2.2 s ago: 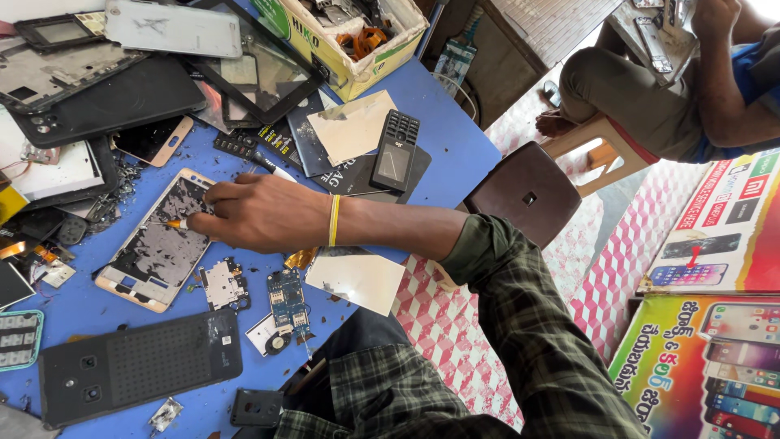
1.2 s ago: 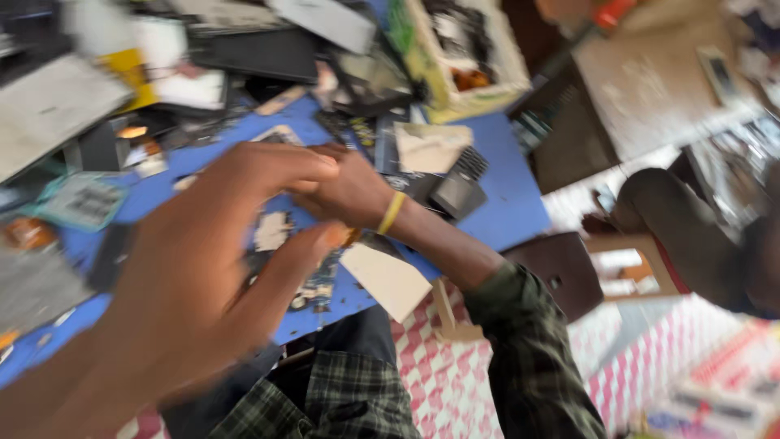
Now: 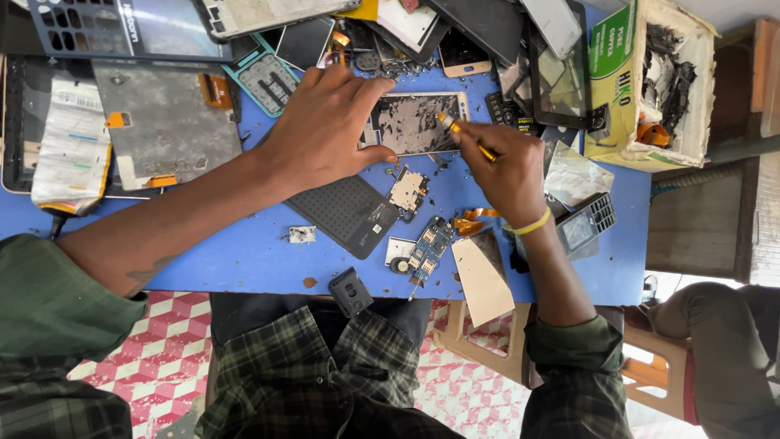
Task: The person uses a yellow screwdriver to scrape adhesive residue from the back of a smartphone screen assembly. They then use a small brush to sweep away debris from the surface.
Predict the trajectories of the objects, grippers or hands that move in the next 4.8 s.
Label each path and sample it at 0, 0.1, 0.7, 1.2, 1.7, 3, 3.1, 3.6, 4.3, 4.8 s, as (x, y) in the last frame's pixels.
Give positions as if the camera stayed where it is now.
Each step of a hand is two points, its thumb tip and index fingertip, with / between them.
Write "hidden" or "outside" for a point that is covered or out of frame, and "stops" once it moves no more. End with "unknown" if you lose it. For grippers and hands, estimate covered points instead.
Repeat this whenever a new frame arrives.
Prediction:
yellow screwdriver: (468, 138) (469, 140) (464, 146) (466, 138) (481, 137) (496, 147) (497, 146) (476, 132) (428, 145) (438, 139)
gold-edged smartphone screen frame with adhesive residue: (406, 124) (407, 125) (408, 122) (406, 123) (412, 125) (423, 126) (423, 131) (421, 123) (424, 121) (427, 126)
left hand: (392, 167)/(385, 83) (390, 166)/(384, 84) (392, 165)/(384, 86) (390, 166)/(380, 89) (390, 169)/(383, 94) (407, 161)/(410, 96) (405, 163)/(408, 100) (402, 163)/(408, 95) (409, 154)/(410, 94) (410, 155)/(406, 102)
right hand: (460, 137)/(462, 123) (458, 140)/(462, 126) (462, 138)/(464, 128) (461, 143)/(462, 129) (471, 139)/(473, 126) (492, 154)/(491, 139) (494, 153)/(492, 137) (467, 150)/(471, 136) (433, 155)/(432, 132) (441, 154)/(441, 131)

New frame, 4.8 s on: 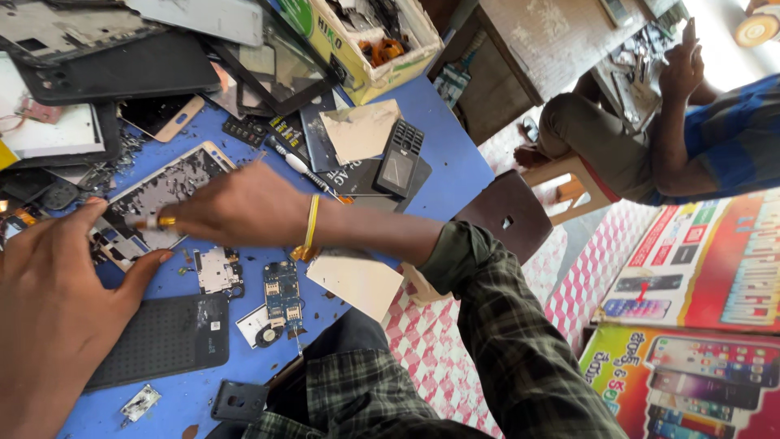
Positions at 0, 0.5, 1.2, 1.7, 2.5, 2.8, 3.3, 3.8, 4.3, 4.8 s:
yellow screwdriver: (165, 222) (183, 194) (186, 209) (185, 204) (167, 193) (159, 209) (152, 226) (159, 238) (152, 240) (145, 240)
gold-edged smartphone screen frame with adhesive residue: (165, 207) (164, 207) (155, 215) (157, 210) (127, 228) (108, 264) (108, 259) (112, 252) (103, 256) (101, 257)
left hand: (160, 254)/(91, 222) (159, 259)/(89, 227) (162, 265)/(90, 218) (162, 261)/(93, 214) (150, 278)/(73, 233) (152, 281)/(53, 250) (149, 277)/(54, 254) (152, 271)/(58, 250) (144, 273)/(53, 255) (144, 273)/(47, 250)
right hand: (182, 230)/(160, 212) (194, 213)/(174, 197) (198, 213)/(187, 201) (195, 211)/(180, 196) (185, 202)/(187, 191) (162, 222)/(143, 208) (153, 233)/(135, 222) (155, 243)/(137, 228) (146, 243)/(126, 229) (141, 248)/(121, 233)

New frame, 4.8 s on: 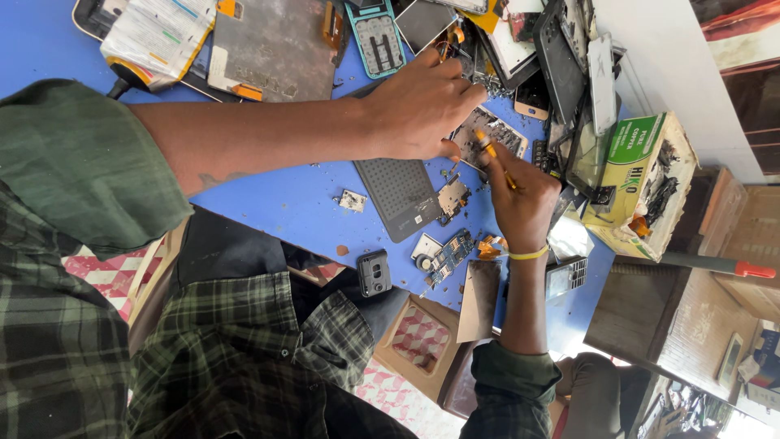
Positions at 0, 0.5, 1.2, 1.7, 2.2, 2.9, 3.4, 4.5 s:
left hand: (452, 158)/(464, 94) (454, 158)/(464, 96) (453, 160)/(466, 96) (462, 148)/(473, 93) (457, 110)/(461, 101) (455, 81)/(460, 68) (463, 114)/(465, 95) (471, 70)/(466, 71)

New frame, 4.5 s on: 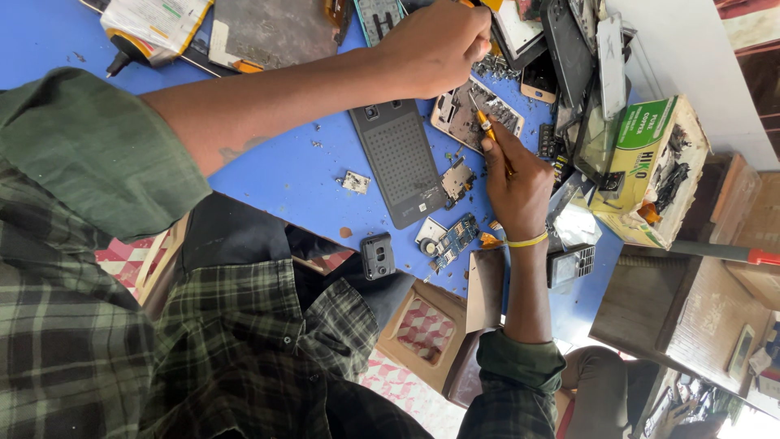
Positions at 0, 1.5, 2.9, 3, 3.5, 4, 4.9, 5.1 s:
yellow screwdriver: (491, 135) (501, 141) (495, 136) (502, 132) (499, 139) (487, 144) (502, 121) (504, 118)
gold-edged smartphone screen frame with adhesive residue: (477, 115) (478, 123) (494, 108) (494, 111) (492, 115) (490, 117) stops
left hand: (477, 51)/(471, 53) (436, 117)/(437, 82) (443, 115)/(452, 91) (444, 114)/(453, 92) (441, 120)/(441, 100) (444, 117)/(448, 97) (456, 129)/(460, 72) (455, 128)/(451, 78)
right hand: (490, 139)/(495, 117) (491, 143)/(499, 123) (493, 138)/(497, 117) (498, 135)/(502, 118) (495, 142)/(500, 123) (484, 149)/(488, 125) (505, 133)/(509, 113) (506, 127)/(508, 105)

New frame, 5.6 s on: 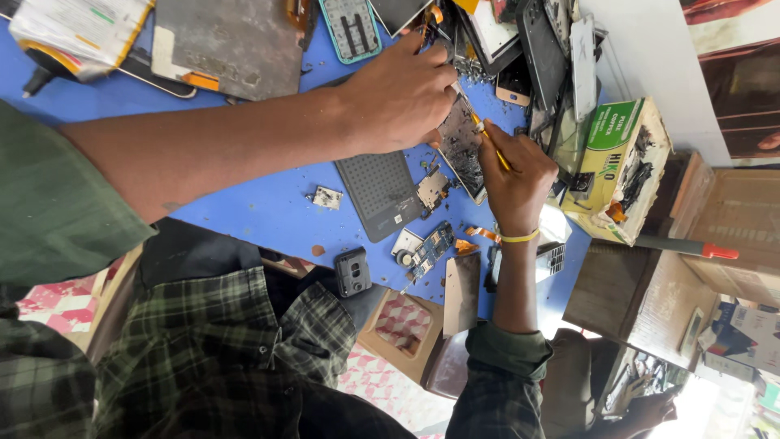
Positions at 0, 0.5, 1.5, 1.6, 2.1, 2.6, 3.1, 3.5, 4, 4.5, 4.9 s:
yellow screwdriver: (490, 141) (481, 148) (484, 138) (483, 139) (477, 144) (480, 144) (478, 161) (517, 188) (584, 155) (529, 137) (553, 143)
left hand: (431, 144)/(424, 97) (430, 144)/(421, 97) (427, 147)/(417, 100) (428, 146)/(416, 99) (426, 145)/(417, 97) (424, 144)/(416, 101) (423, 139)/(416, 102) (436, 141)/(429, 99) (436, 168)/(427, 118) (436, 185)/(447, 110) (429, 170)/(441, 110)
right hand: (483, 138)/(490, 120) (477, 140)/(484, 123) (477, 138)/(485, 119) (479, 137)/(487, 120) (471, 138)/(482, 119) (473, 141)/(482, 124) (475, 159)/(477, 141) (516, 191)/(514, 175) (575, 157)/(584, 156) (503, 145)/(506, 143) (517, 150)/(521, 141)

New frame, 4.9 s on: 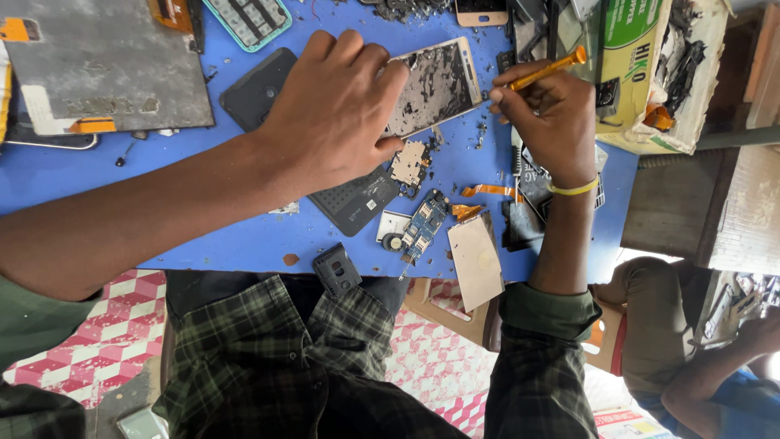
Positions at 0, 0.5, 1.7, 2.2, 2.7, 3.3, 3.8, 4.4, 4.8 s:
yellow screwdriver: (536, 74) (532, 73) (521, 91) (524, 92) (507, 102) (484, 103) (485, 105) (493, 115) (502, 104)
right hand: (495, 94)/(499, 82) (490, 92)/(491, 85) (486, 91)/(485, 76) (485, 92)/(486, 84) (473, 94)/(472, 77) (466, 87)/(461, 67) (463, 90)/(462, 68) (461, 107)/(458, 85) (472, 100)/(470, 80)

